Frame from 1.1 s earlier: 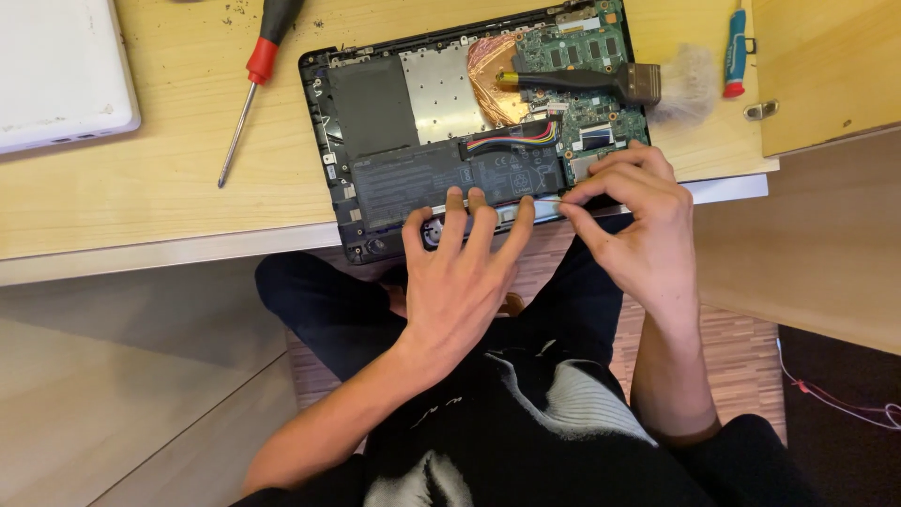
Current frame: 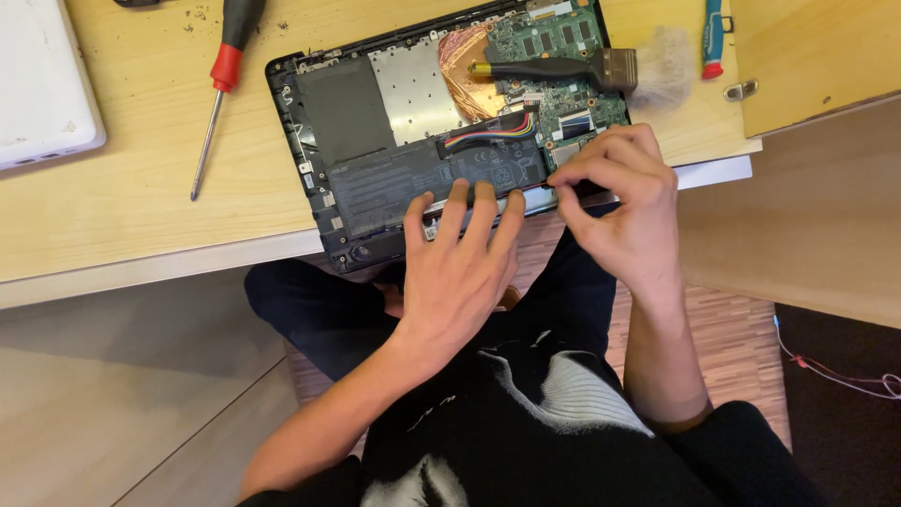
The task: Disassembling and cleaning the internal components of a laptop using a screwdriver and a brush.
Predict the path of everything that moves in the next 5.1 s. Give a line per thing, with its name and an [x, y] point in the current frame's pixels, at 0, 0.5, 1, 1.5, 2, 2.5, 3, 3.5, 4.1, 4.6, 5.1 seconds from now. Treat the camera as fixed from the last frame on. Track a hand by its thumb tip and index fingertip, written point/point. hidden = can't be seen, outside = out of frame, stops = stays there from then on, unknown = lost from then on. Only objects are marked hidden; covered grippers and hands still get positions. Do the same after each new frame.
thin red and black speaker wire: [541, 184] [542, 183] [556, 180] [563, 174] [527, 177] [527, 177] [527, 178] [533, 179] [526, 179] [525, 184] [525, 176]
right hand: [557, 174]/[551, 181] [563, 176]/[555, 189] [598, 182]/[598, 176] [581, 167]/[575, 166] [528, 177]/[530, 172] [529, 179]/[525, 171] [528, 175]/[531, 171] [540, 169]/[538, 174] [532, 150]/[531, 154] [530, 170]/[539, 163] [532, 176]/[528, 156]

